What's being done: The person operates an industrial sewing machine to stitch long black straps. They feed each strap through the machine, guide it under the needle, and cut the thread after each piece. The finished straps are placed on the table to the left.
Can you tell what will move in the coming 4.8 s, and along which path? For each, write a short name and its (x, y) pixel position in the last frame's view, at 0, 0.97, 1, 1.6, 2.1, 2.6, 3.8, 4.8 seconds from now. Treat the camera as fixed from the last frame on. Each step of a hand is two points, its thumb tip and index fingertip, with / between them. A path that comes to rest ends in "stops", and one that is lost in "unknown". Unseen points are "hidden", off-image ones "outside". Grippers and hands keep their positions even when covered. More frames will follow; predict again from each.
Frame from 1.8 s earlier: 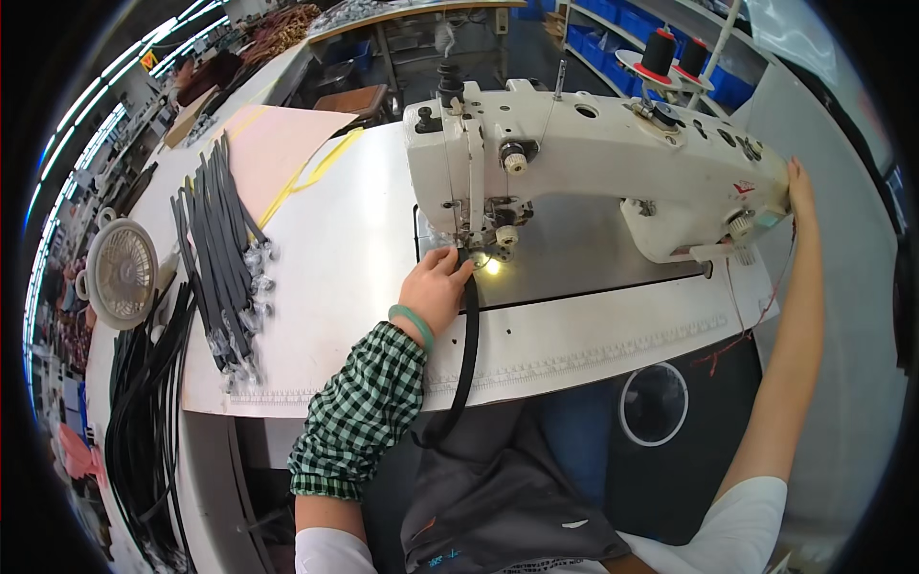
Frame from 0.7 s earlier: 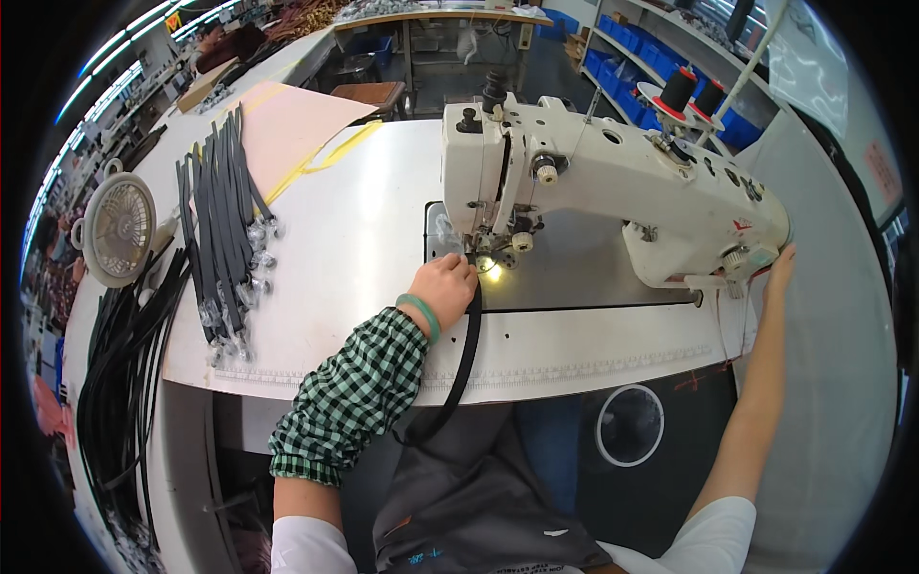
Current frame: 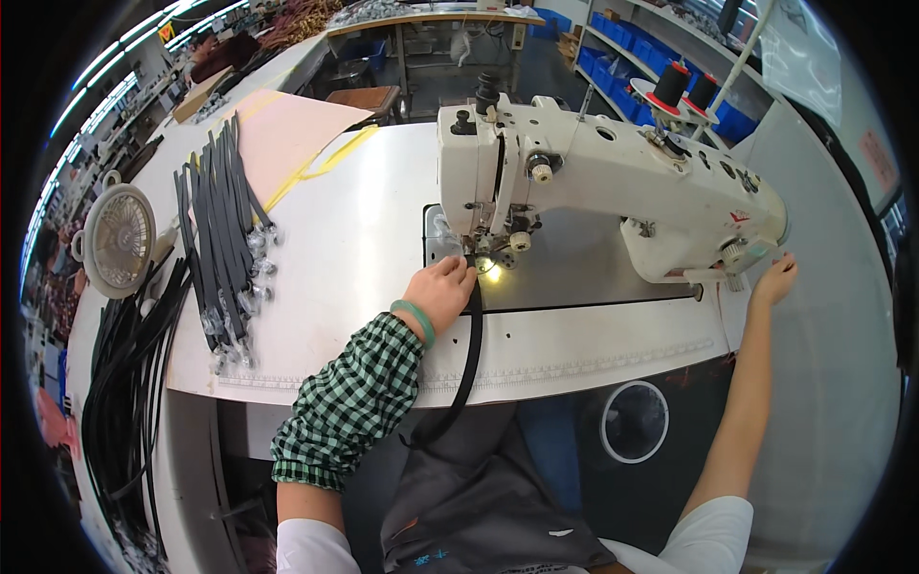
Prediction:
black strap with wrapped buckle: (470, 373) (496, 385) (498, 383) (487, 359) (487, 359) (487, 359) (498, 377) (496, 358)
black strap with wrapped buckle: hidden hidden hidden hidden (432, 188) (417, 182) (106, 303) hidden
thread snips on red string: hidden (512, 363) (514, 361) (529, 335) (497, 272) (497, 275) (515, 355) (514, 354)
left hand: (458, 288)/(468, 270) (459, 296)/(476, 278) (457, 295)/(476, 278) (470, 182)/(464, 165) (425, 283)/(423, 247) (422, 286)/(420, 250) unknown
right hand: (786, 250)/(780, 253) (494, 367)/(492, 344) (495, 366)/(493, 344) (512, 335)/(506, 310) (508, 283)/(508, 263) (498, 290)/(499, 275) (496, 347)/(490, 331) (496, 345)/(490, 330)

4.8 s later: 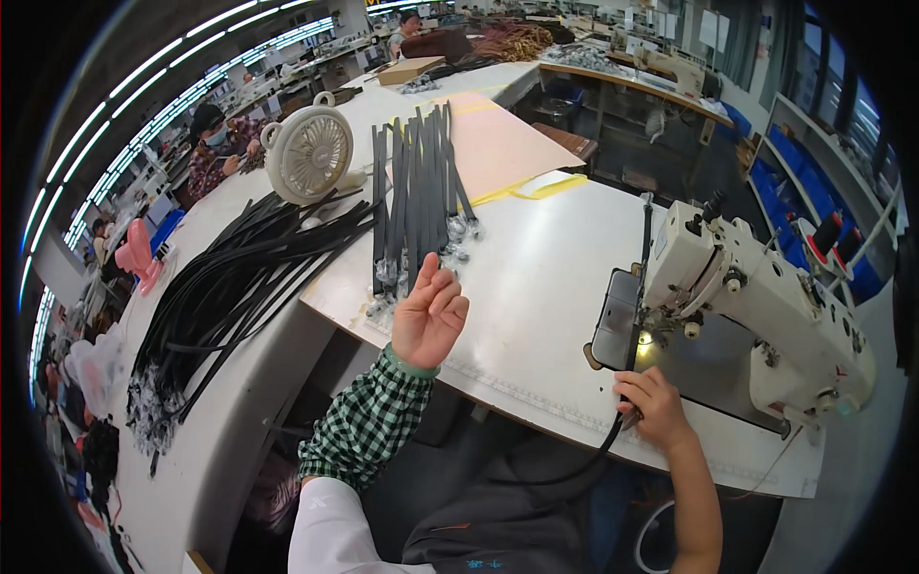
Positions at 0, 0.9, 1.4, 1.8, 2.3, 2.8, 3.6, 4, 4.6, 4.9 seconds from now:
black strap with wrapped buckle: (622, 413) (629, 364) (634, 349) (640, 338) (639, 331) (639, 336) (635, 332) (636, 329) (635, 311) (636, 311)
thread snips on red string: (630, 418) (628, 421) (622, 422) (619, 420) (616, 423) (618, 426) (652, 418) (666, 420) hidden hidden
left hand: (434, 284)/(433, 253) (475, 308)/(476, 287) (545, 352)/(544, 335) (579, 343)/(602, 333) (614, 359)/(619, 350) (611, 372)/(626, 343) (614, 356)/(620, 349) (619, 344)/(624, 338) (623, 306)/(629, 305) (626, 307)/(629, 307)
right hand: (619, 405)/(622, 390) (618, 406)/(620, 392) (615, 406)/(619, 393) (614, 404)/(618, 394) (612, 409)/(616, 397) (612, 411)/(615, 401) (649, 401)/(655, 390) (662, 402)/(668, 395) (787, 388)/(784, 376) (891, 380)/(891, 378)

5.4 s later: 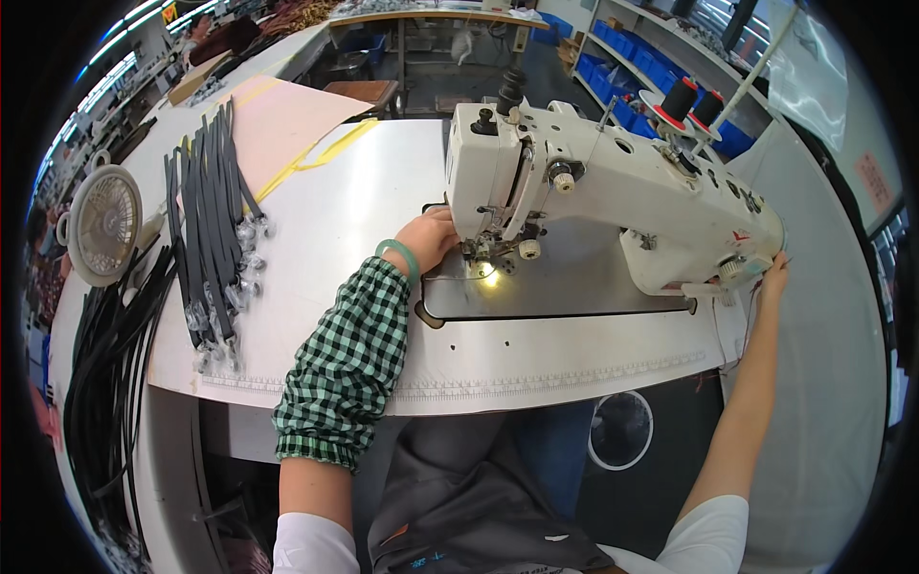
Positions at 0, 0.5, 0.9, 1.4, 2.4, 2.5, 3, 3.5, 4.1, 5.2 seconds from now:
black strap with wrapped buckle: (462, 244) (390, 171) (392, 171) (388, 174) (388, 174) (387, 173) (386, 177) (386, 214) (391, 210) (395, 401)
thread snips on red string: hidden hidden hidden (766, 276) (774, 269) (774, 269) hidden hidden hidden (503, 358)
left hand: (459, 239)/(458, 240) (447, 265)/(446, 258) (451, 264)/(451, 258) (452, 265)/(451, 259) (453, 259)/(452, 252) (453, 260)/(452, 253) (453, 258)/(452, 251) (473, 309)/(466, 301) (468, 313)/(470, 313) (478, 410)/(487, 386)
right hand: (782, 251)/(772, 253) (778, 248)/(768, 256) (780, 245)/(770, 252) (769, 265)/(757, 256) (779, 251)/(769, 254) (775, 256)/(763, 258) (783, 243)/(774, 247) (778, 247)/(770, 252) (777, 269)/(771, 265) (487, 351)/(477, 338)

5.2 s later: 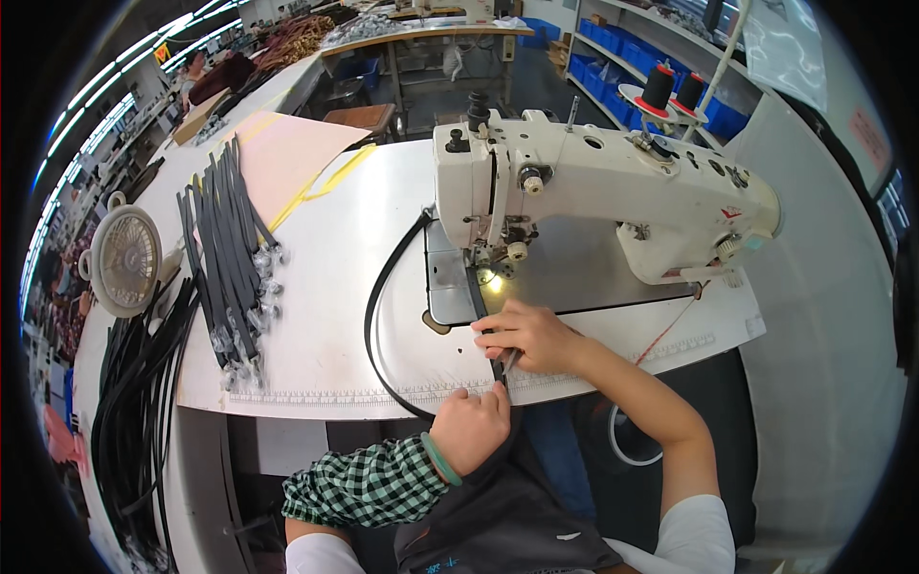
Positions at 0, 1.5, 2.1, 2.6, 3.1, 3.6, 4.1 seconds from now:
black strap with wrapped buckle: (409, 406) (494, 400) (494, 393) (496, 392) (485, 318) (483, 306) (481, 309)
thread snips on red string: (510, 359) (512, 381) (508, 376) stops
left hand: (489, 410)/(496, 386) (475, 403)/(471, 392) (465, 321)/(469, 291) (469, 324)/(471, 308) (477, 322)/(477, 293) stops
right hand: (494, 353)/(483, 341) (495, 376)/(495, 368) (491, 375)/(488, 361) (494, 371)/(491, 358) stops

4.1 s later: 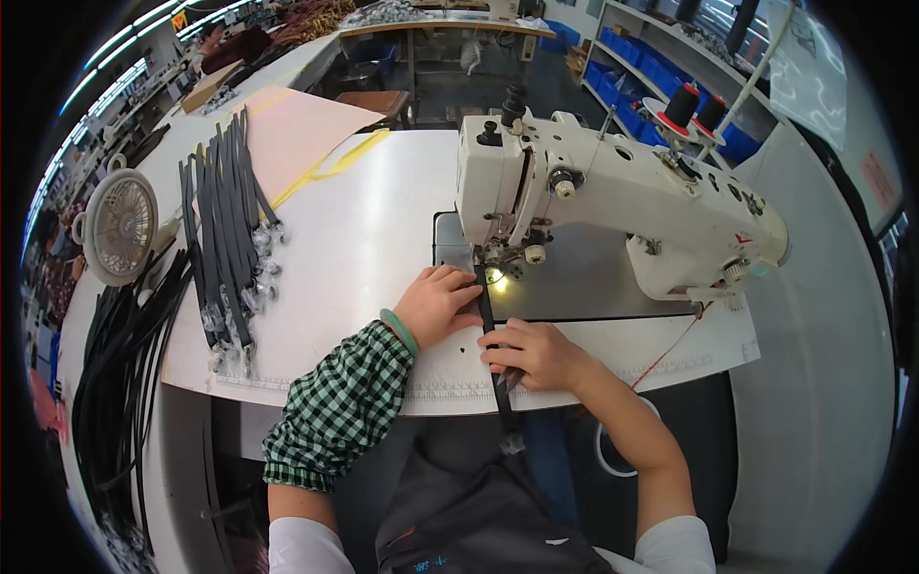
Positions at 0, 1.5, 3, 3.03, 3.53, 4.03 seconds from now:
black strap with wrapped buckle: (485, 309) (481, 291) (479, 270) stops
thread snips on red string: (511, 377) (519, 346) hidden hidden hidden hidden
left hand: (473, 322)/(478, 289) (471, 313)/(480, 296) (471, 293)/(481, 278) stops
right hand: (498, 368)/(493, 359) (522, 335)/(501, 327) (789, 260)/(782, 258) (792, 254)/(787, 254) (781, 257)/(770, 256) (789, 241)/(781, 246)

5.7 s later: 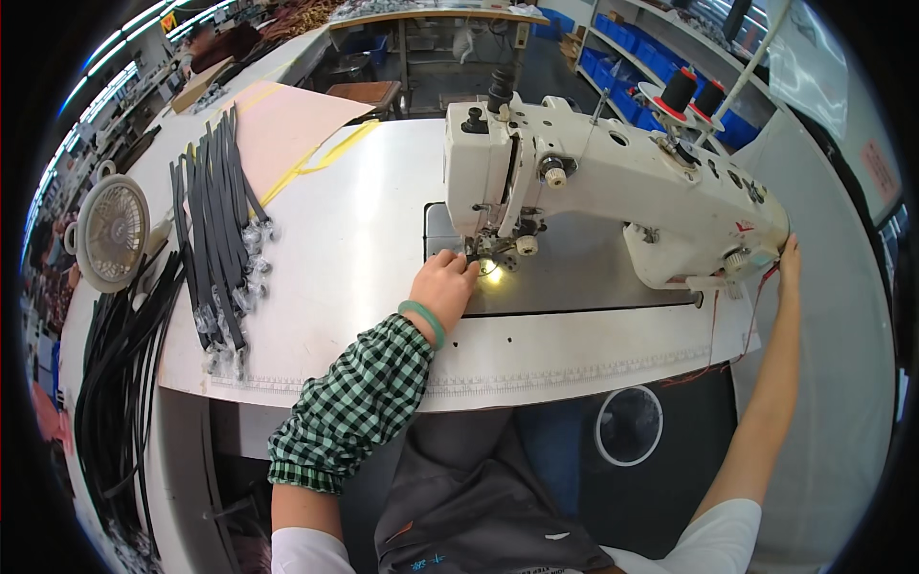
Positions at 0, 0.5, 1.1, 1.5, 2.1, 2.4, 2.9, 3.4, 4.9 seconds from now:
black strap with wrapped buckle: (471, 257) (466, 255) (468, 257) (468, 255) (467, 252) (441, 225) (451, 165) (452, 154) hidden
black strap with wrapped buckle: hidden hidden hidden hidden hidden hidden hidden (216, 280) (459, 356)
left hand: (463, 281)/(472, 265) (460, 278)/(466, 264) (462, 279)/(467, 268) (460, 281)/(467, 267) (458, 281)/(470, 263) (433, 257)/(435, 246) (417, 240)/(427, 224) (277, 362)/(285, 339) (444, 300)/(459, 277)
right hand: (791, 231)/(783, 234) (786, 232)/(776, 234) (788, 231)/(780, 237) (787, 238)/(778, 241) (782, 251)/(773, 245) (786, 217)/(783, 224) (788, 248)/(783, 245) (625, 328)/(622, 334) (592, 351)/(582, 353)

